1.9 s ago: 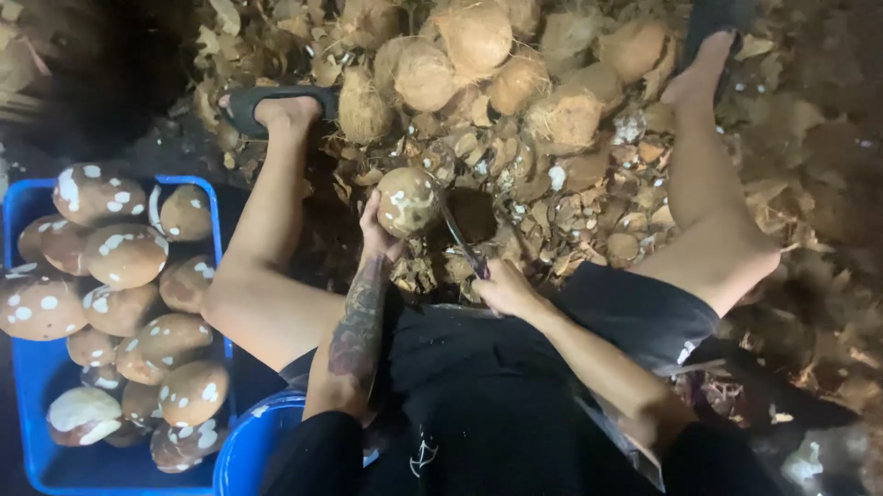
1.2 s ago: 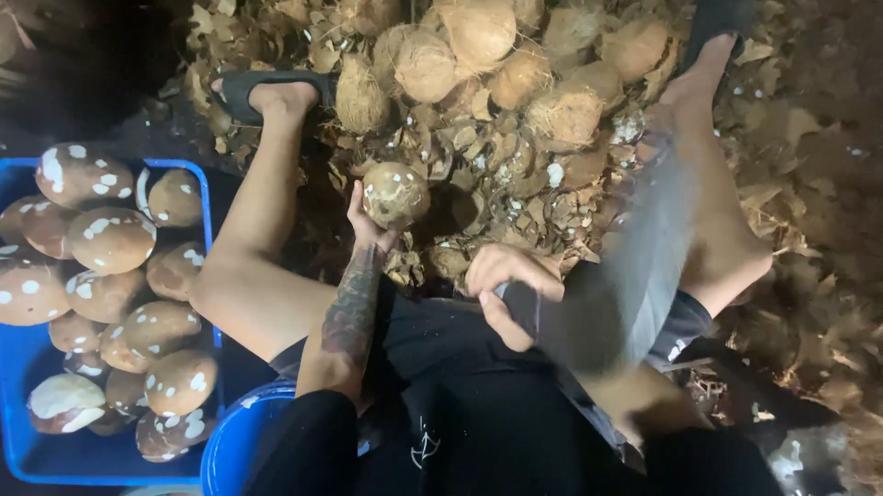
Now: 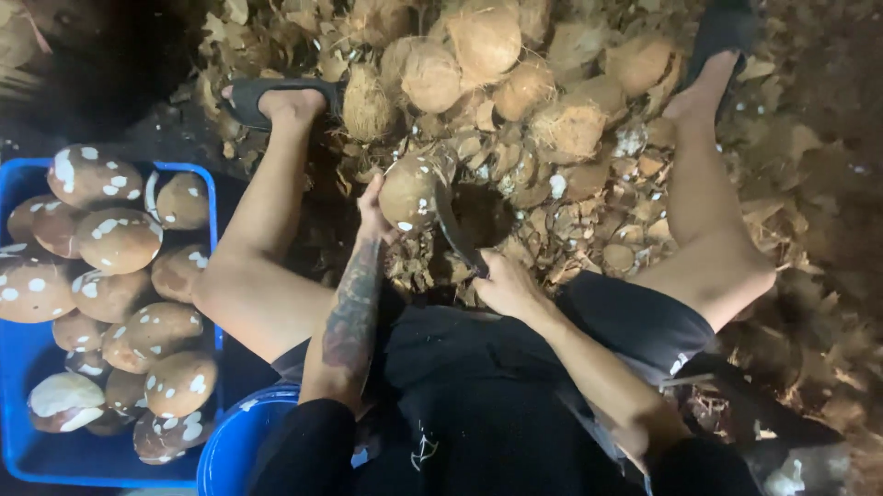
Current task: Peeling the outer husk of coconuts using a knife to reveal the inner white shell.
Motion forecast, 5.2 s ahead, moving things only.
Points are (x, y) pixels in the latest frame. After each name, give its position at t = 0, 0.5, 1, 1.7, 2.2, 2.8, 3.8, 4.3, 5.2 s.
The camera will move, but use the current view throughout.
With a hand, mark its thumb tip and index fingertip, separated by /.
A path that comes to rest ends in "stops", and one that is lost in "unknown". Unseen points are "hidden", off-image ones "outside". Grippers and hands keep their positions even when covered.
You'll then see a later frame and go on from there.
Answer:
brown coconut with white patches: (413, 194) (403, 190) (404, 212) (399, 210) (413, 207) (430, 225) (436, 226) (432, 224) (449, 234)
large dark-bladed knife: (455, 227) (518, 193) (464, 237) (473, 214) (461, 225) (449, 266) (459, 241) (458, 238) (462, 253)
left hand: (376, 172)/(400, 169) (353, 168)/(390, 160) (363, 179)/(391, 174) (352, 179)/(395, 163) (368, 180)/(404, 169) (415, 188)/(424, 205) (416, 189)/(431, 197) (420, 192)/(417, 192) (437, 235)/(435, 193)
right hand: (476, 282)/(473, 271) (471, 260)/(476, 254) (469, 288)/(481, 306) (472, 265)/(476, 242) (465, 265)/(475, 261) (455, 296)/(478, 264) (464, 259)/(483, 266) (457, 258)/(477, 259) (471, 280)/(493, 258)

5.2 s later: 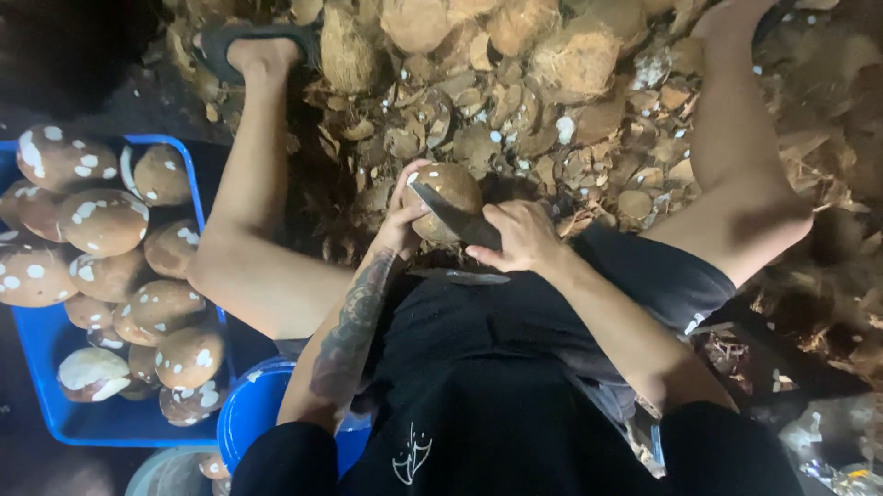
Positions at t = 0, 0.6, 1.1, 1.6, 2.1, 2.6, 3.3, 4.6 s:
brown coconut with white patches: (444, 203) (433, 208) (411, 218) (439, 204) (423, 221) (445, 208) (430, 226) (445, 200)
large dark-bladed knife: (461, 220) (479, 218) (569, 143) (455, 217) (451, 218) (448, 219) (573, 147) (456, 215)
left hand: (430, 206)/(426, 156) (421, 208)/(417, 168) (378, 232)/(402, 158) (445, 222)/(419, 159) (427, 235)/(422, 168) (441, 215)/(426, 166) (371, 237)/(424, 147) (460, 222)/(431, 163)
right hand: (472, 250)/(495, 224) (488, 248)/(508, 213) (562, 156)/(560, 179) (460, 244)/(484, 226) (517, 172)/(516, 166) (454, 248)/(481, 226) (568, 158)/(562, 172) (463, 244)/(450, 191)

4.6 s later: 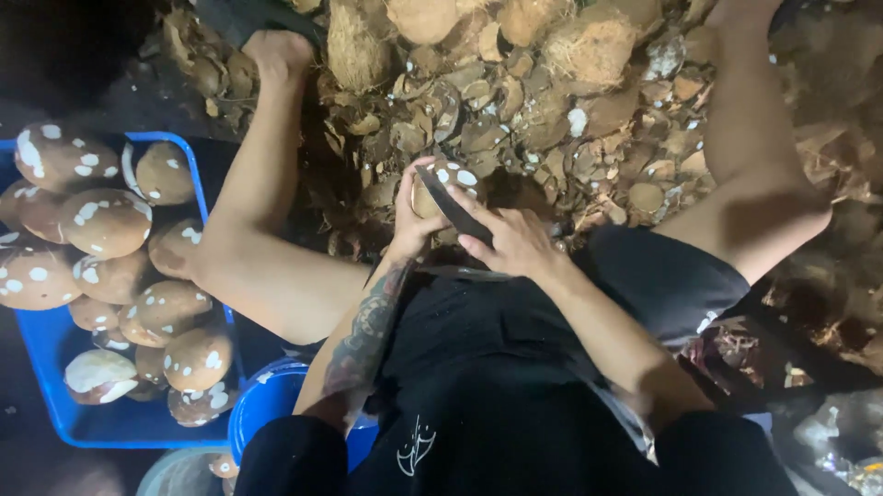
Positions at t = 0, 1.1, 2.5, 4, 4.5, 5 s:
large dark-bladed knife: (458, 212) (503, 164) (459, 211) hidden (450, 213) (470, 193)
left hand: (463, 219)/(433, 159) (409, 186)/(439, 172) (455, 209)/(441, 159) (443, 216)/(429, 159) (439, 203)/(426, 160) (459, 202)/(430, 159)
right hand: (465, 243)/(452, 188) (498, 177)/(497, 177) (466, 235)/(452, 193) (503, 187)/(500, 170) (457, 238)/(442, 191) (472, 206)/(460, 169)

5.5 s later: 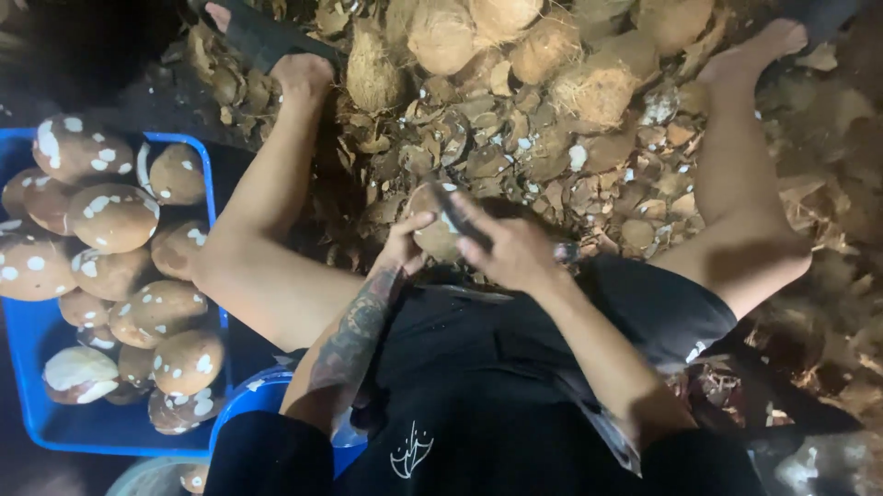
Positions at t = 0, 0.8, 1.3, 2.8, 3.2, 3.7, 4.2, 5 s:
brown coconut with white patches: (439, 220) (447, 214) (447, 209) (459, 231) (441, 215) (445, 243) (450, 216) (436, 208)
large dark-bladed knife: (462, 225) (456, 229) (469, 208) (535, 172) (460, 223) (529, 175) (467, 220) (452, 228)
left hand: (431, 208)/(436, 189) (444, 216)/(426, 172) (458, 210)/(431, 171) (469, 246)/(448, 183) (444, 211)/(422, 174) (415, 255)/(440, 186) (443, 213)/(437, 172) (417, 196)/(424, 172)
right hand: (462, 238)/(455, 193) (461, 255)/(448, 209) (465, 223)/(461, 182) (526, 167)/(522, 176) (466, 250)/(456, 204) (524, 175)/(523, 180) (469, 240)/(460, 202) (455, 257)/(449, 210)

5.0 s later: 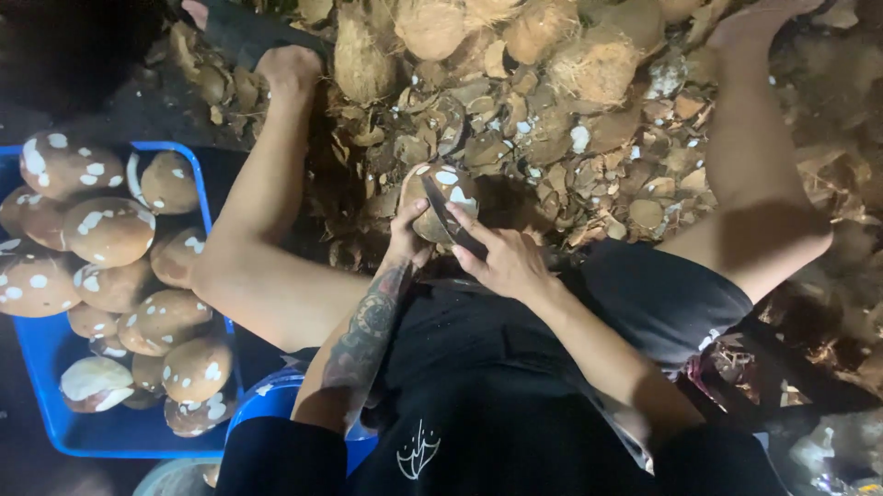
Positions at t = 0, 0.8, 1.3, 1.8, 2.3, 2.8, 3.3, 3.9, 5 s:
brown coconut with white patches: (439, 203) (440, 225) (453, 212) (448, 218) (450, 218) (437, 199) (451, 224) (436, 197) (433, 198)
large dark-bladed knife: (455, 223) (492, 190) (467, 195) (474, 191) (481, 188) (461, 212) (524, 170) (470, 212) (458, 210)
left hand: (419, 191)/(426, 165) (406, 204)/(437, 166) (446, 203)/(441, 172) (410, 203)/(448, 159) (441, 212)/(459, 169) (414, 177)/(434, 170) (405, 213)/(457, 172) (412, 175)/(418, 153) (403, 175)/(421, 162)
right hand: (459, 253)/(451, 205) (491, 209)/(488, 174) (468, 212)/(462, 177) (499, 166)/(513, 177) (471, 195)/(471, 183) (465, 240)/(456, 193) (512, 173)/(521, 176) (469, 232)/(459, 185) (460, 214)/(466, 183)

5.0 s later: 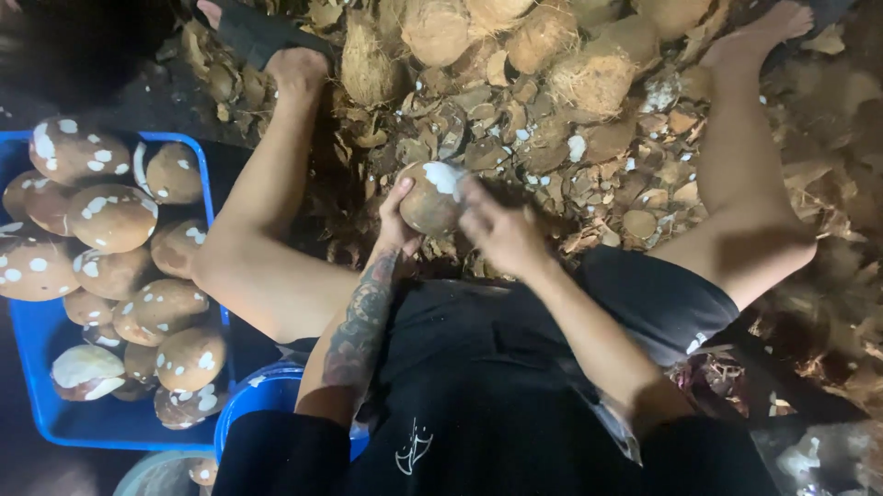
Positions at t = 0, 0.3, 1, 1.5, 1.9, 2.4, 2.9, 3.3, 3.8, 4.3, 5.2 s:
brown coconut with white patches: (432, 198) (424, 193) (426, 196) (422, 184) (421, 195) (414, 192) (412, 198) (418, 193) stops
large dark-bladed knife: (456, 209) (453, 208) (475, 178) (464, 189) (474, 186) (496, 181) (483, 189) (494, 190) (487, 192) (455, 198) (471, 216)
left hand: (402, 175)/(419, 163) (378, 176)/(416, 161) (378, 170)/(416, 166) (376, 159)/(412, 155) (376, 165)/(415, 163) (359, 166)/(411, 159) (360, 169)/(415, 163) (370, 170)/(412, 160) (379, 173)/(426, 159) (372, 170)/(408, 162) (370, 173)/(413, 161)
right hand: (458, 214)/(464, 184) (468, 247)/(457, 193) (485, 201)/(478, 187) (473, 215)/(459, 176) (469, 201)/(467, 206) (496, 194)/(486, 184) (493, 203)/(482, 175) (492, 197)/(487, 195) (492, 212)/(486, 221) (463, 227)/(448, 185) (479, 242)/(464, 191)

